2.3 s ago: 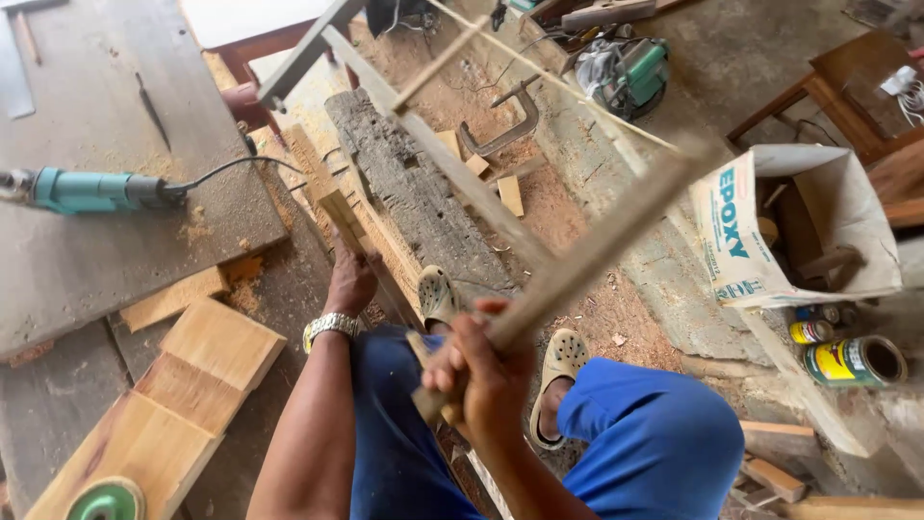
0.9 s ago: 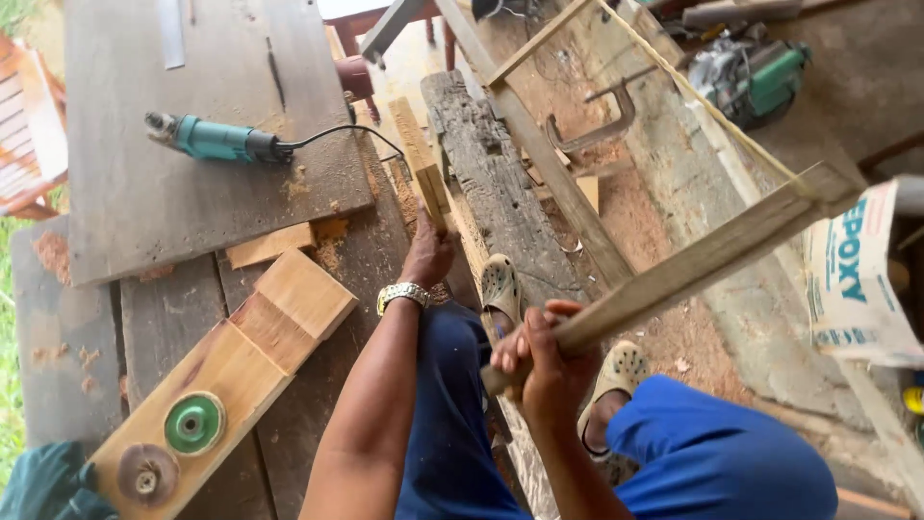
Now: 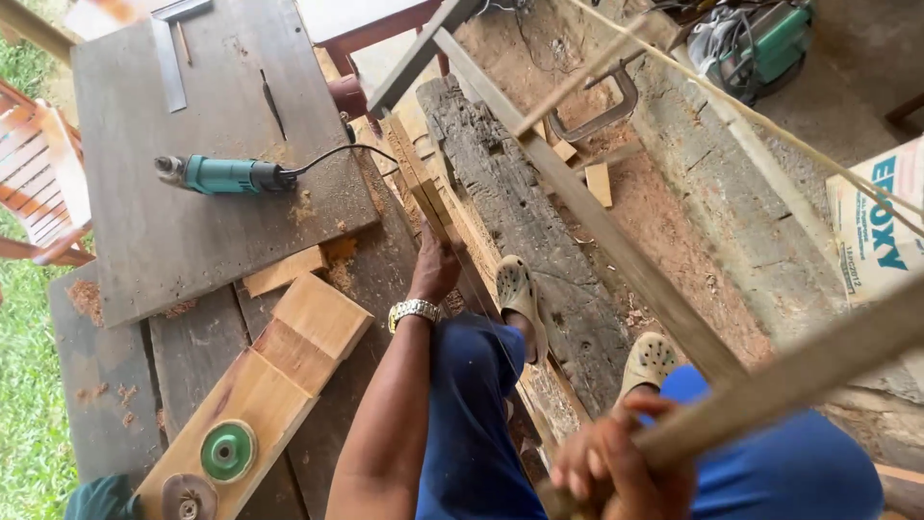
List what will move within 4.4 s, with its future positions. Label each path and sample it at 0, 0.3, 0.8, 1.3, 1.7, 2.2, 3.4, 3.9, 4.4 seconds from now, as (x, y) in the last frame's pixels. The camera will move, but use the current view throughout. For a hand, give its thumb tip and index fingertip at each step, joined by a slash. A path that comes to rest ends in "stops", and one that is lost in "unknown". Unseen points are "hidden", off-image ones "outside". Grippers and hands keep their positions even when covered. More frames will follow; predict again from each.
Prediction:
wooden frame bow saw: (585, 207) (528, 147) (599, 221) (541, 171) (573, 200) (538, 162) (591, 225) (536, 163) (544, 176)
left hand: (458, 244)/(442, 223) (462, 249)/(419, 213) (462, 245)/(417, 209) (462, 250)/(416, 207) (466, 249)/(419, 213) (419, 145)/(374, 117) (430, 157)/(441, 140) (430, 158)/(444, 155) (431, 158)/(440, 175)
right hand: (608, 424)/(627, 391) (532, 287)/(549, 271) (642, 427)/(623, 435) (564, 336)/(582, 315) (592, 381)/(600, 367) (532, 321)/(551, 307) (621, 438)/(634, 419) (547, 327)/(566, 309) (560, 334)/(570, 330)

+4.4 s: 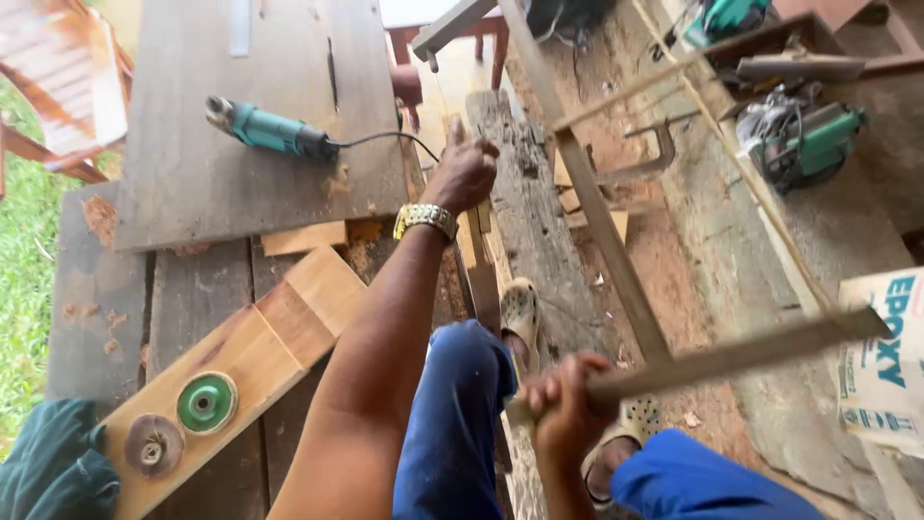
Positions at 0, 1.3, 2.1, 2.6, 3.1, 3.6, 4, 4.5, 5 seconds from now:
wooden frame bow saw: (592, 205) (628, 262) (614, 239) (623, 282) (595, 212) (575, 171) (621, 276) (600, 224) (578, 174)
left hand: (482, 161)/(484, 179) (481, 162)/(499, 150) (489, 156)/(491, 182) (482, 161)/(504, 158) (478, 166)/(500, 161) stops
right hand: (570, 360)/(580, 359) (590, 400)/(606, 397) (585, 406)/(600, 401) (615, 506)/(617, 515) (566, 382)/(587, 369) (552, 323)/(565, 319) (628, 499)/(611, 511) (569, 381)/(585, 375) (554, 326)/(563, 326)

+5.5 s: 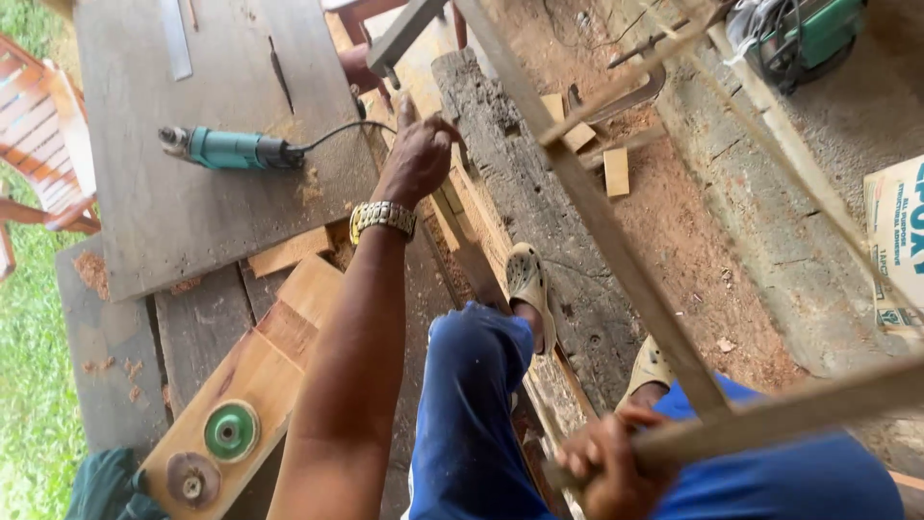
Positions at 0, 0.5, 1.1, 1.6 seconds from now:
wooden frame bow saw: (595, 214) (592, 218) (570, 181) (533, 125)
right hand: (601, 413)/(619, 399) (596, 408)/(614, 396) (570, 360)/(584, 352) (544, 294)/(552, 295)

